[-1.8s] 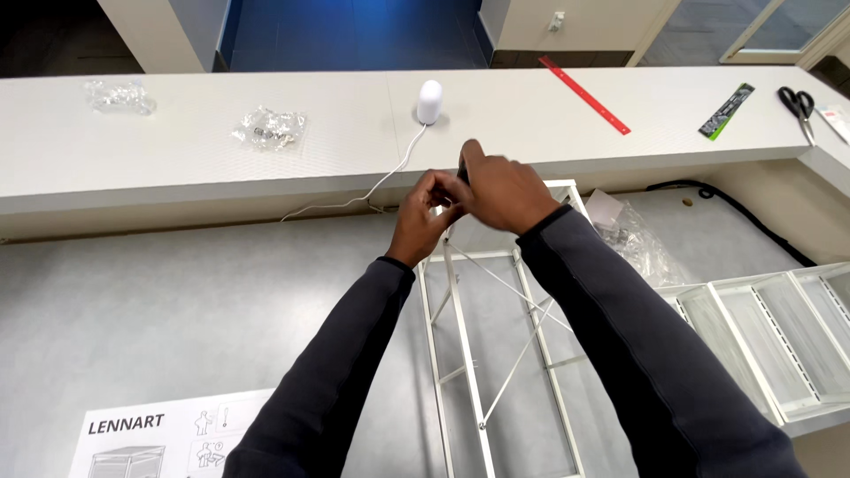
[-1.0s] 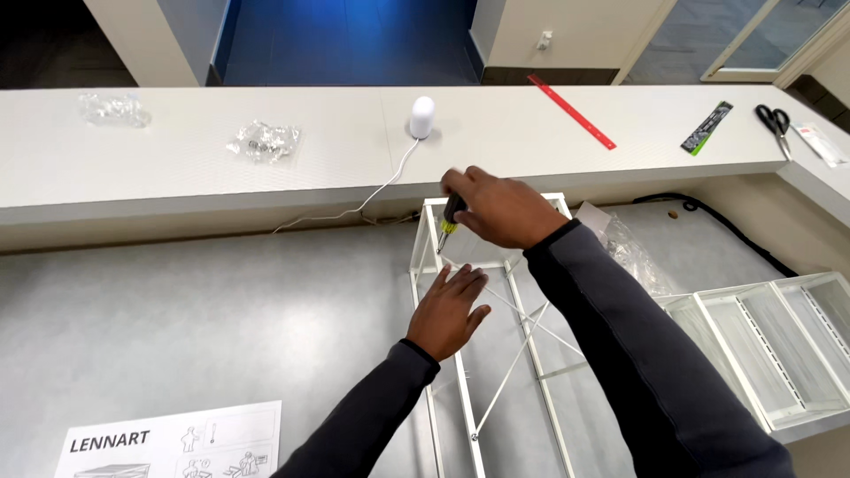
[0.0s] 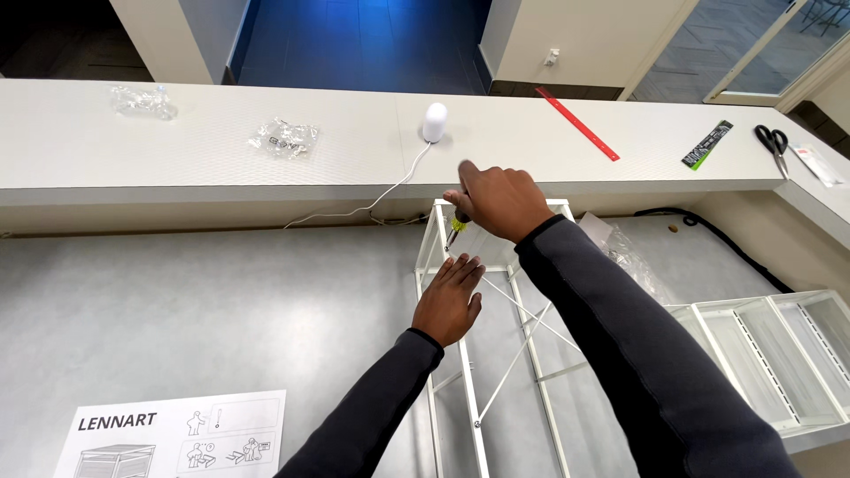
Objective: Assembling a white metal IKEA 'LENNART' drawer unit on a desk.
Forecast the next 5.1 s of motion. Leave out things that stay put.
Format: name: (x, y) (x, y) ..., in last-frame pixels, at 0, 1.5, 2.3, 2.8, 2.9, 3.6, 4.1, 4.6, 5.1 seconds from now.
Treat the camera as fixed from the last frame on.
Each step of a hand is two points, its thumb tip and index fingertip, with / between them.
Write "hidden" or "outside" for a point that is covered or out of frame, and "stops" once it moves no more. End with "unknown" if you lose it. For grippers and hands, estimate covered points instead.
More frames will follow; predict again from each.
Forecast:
right hand: (453, 195)/(471, 190) (460, 198)/(478, 185) (462, 207)/(485, 185) (466, 207)/(491, 189) (463, 219)/(474, 191) (467, 219)/(500, 198) (465, 215)/(485, 180) (470, 215)/(486, 184) (470, 204)/(488, 194)

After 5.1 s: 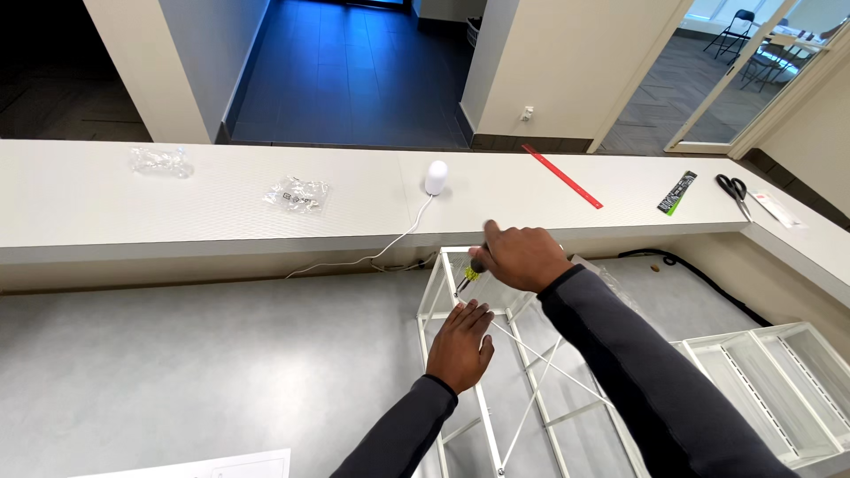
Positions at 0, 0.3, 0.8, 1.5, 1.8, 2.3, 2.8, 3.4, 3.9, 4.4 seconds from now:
black and yellow screwdriver: (473, 271) (471, 270) (474, 270) (475, 271) (475, 271) (479, 274) (481, 280) (540, 288) (570, 449) outside
left hand: (489, 337)/(492, 316) (490, 337)/(492, 315) (489, 337)/(492, 316) (491, 336)/(493, 315) (490, 335)/(493, 314) (489, 335)/(493, 315) (488, 335)/(491, 314) outside/(359, 470) outside outside
right hand: (478, 252)/(494, 242) (477, 258)/(484, 240) (481, 259)/(496, 241) (482, 257)/(499, 249) (479, 262)/(491, 241) (482, 263)/(498, 247) (478, 270)/(503, 261) (569, 287)/(560, 298) (600, 468)/(557, 445) outside

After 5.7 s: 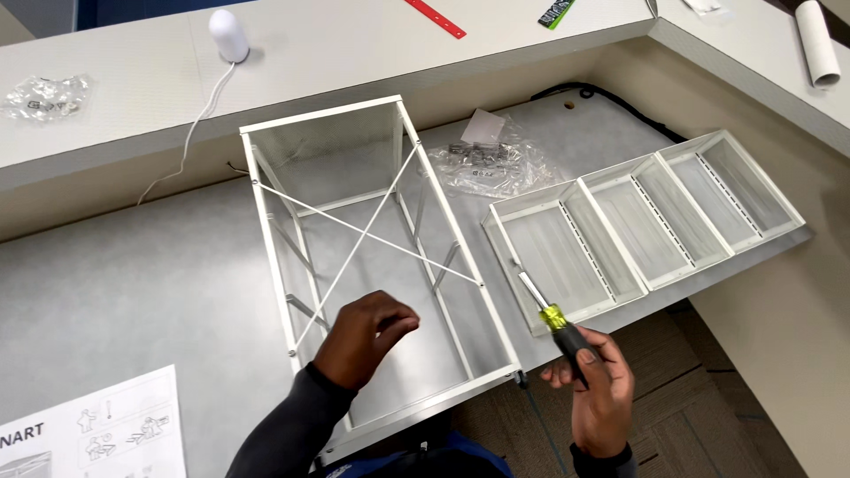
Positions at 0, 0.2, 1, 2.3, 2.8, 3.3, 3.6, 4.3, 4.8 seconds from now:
black and yellow screwdriver: (558, 324) (559, 320) (560, 280) (498, 249) (475, 243) (475, 242) (484, 243) (518, 246) (533, 241)
left hand: (414, 321)/(415, 327) (452, 299)/(455, 303) (478, 284)/(483, 280) (468, 285)/(465, 285) (490, 282)/(478, 273) (486, 285)/(474, 273) (467, 278)/(460, 274) (493, 270)/(490, 270) (498, 282)/(494, 275)
right hand: (584, 351)/(572, 333) (590, 336)/(579, 318) (581, 279)/(581, 266) (478, 255)/(496, 243) (455, 246)/(457, 217) (454, 248)/(454, 216) (464, 247)/(470, 225) (502, 255)/(509, 236) (520, 236)/(523, 223)

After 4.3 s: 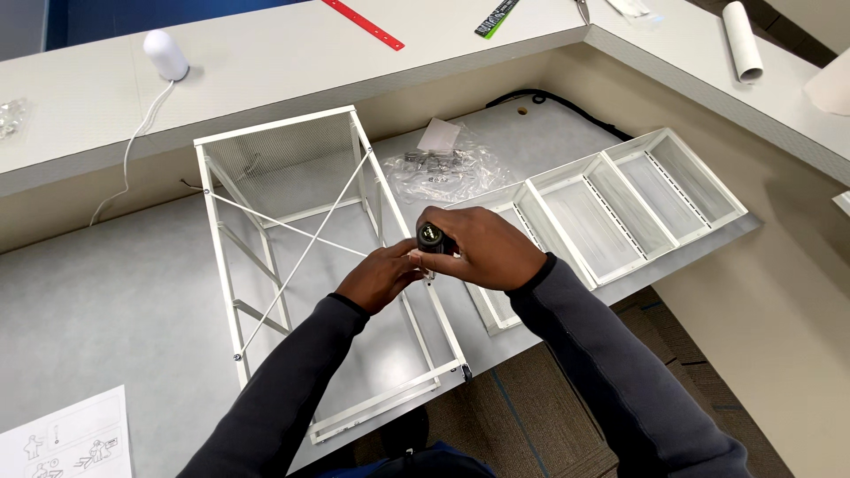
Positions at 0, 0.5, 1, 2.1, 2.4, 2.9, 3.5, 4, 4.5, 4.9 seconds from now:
black and yellow screwdriver: (432, 246) (445, 240) (441, 240) (496, 265) (505, 281) (499, 283) (472, 274) (447, 259) (433, 244) (425, 248)
left hand: (427, 273)/(426, 273) (431, 284)/(429, 278) (434, 278)/(432, 275) (437, 287)/(434, 287) (433, 293)/(433, 292) (431, 298)/(430, 293) (433, 298)/(431, 293) (435, 300)/(434, 293) (439, 300)/(428, 295) (443, 301)/(428, 291)
right hand: (415, 255)/(423, 237) (431, 236)/(436, 224) (428, 243)/(431, 223) (522, 255)/(520, 247) (545, 270)/(532, 275) (531, 271)/(523, 269) (476, 267)/(485, 259) (440, 262)/(466, 226) (432, 232)/(431, 216) (433, 218)/(407, 229)

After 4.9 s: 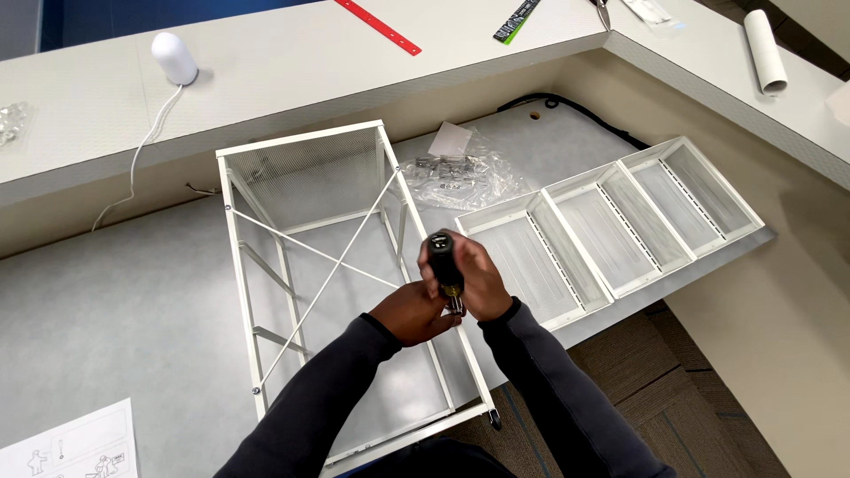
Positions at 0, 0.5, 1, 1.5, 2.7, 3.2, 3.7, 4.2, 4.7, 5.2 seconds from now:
black and yellow screwdriver: (448, 272) (450, 260) (445, 269) (447, 272) (448, 281) (482, 285) (467, 297) (464, 304) (465, 303) (474, 299)
left hand: (461, 321)/(444, 310) (459, 322)/(444, 315) (460, 324)/(446, 316) (461, 327)/(451, 316) (459, 320)/(452, 317) (457, 323)/(457, 324) (453, 322)/(454, 323) (448, 319)/(455, 323) (456, 318)/(462, 319) (462, 320)/(471, 319)
right hand: (458, 242)/(427, 251) (449, 254)/(433, 243) (450, 255)/(425, 255) (461, 254)/(422, 257) (452, 281)/(423, 272) (471, 285)/(476, 247) (469, 297)/(467, 265) (466, 311)/(476, 287) (473, 303)/(475, 283) (480, 291)/(504, 265)

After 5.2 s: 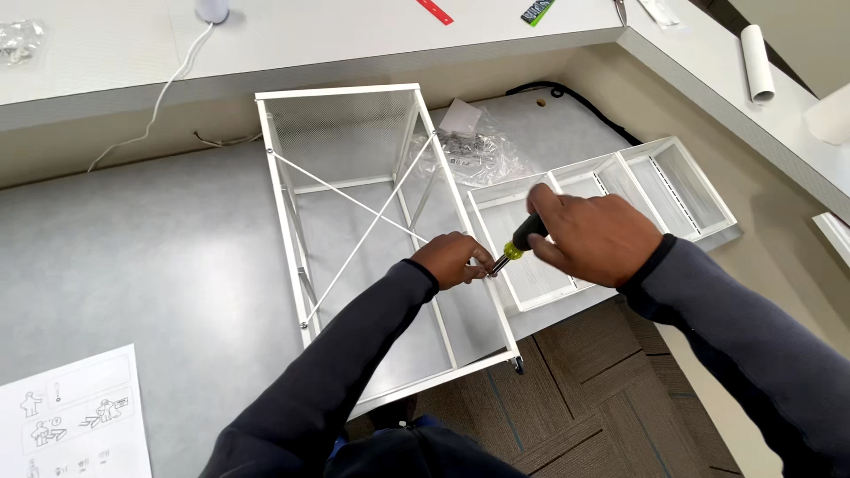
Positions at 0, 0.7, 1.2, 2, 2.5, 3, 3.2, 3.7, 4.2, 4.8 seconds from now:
black and yellow screwdriver: (518, 246) (510, 254) (522, 264) (536, 276) (534, 283) (526, 272) (530, 282) (526, 277) (523, 273) (534, 283)
small metal screw: (491, 275) (483, 277) (487, 283) (490, 294) (487, 294) (483, 291) (485, 295) (486, 290) stops
left hand: (487, 273)/(494, 274) (489, 272)/(498, 270) (490, 283)/(499, 284) (488, 294)/(500, 294) (486, 296)/(499, 285) (489, 294)/(496, 281) stops
right hand: (526, 238)/(547, 217) (517, 244)/(537, 230) (536, 259)/(540, 242) (552, 279)/(559, 260) (543, 277)/(565, 272) (543, 276)/(553, 253) (540, 261)/(571, 260) (544, 276)/(564, 259) (530, 268)/(556, 249) (539, 267)/(580, 266)

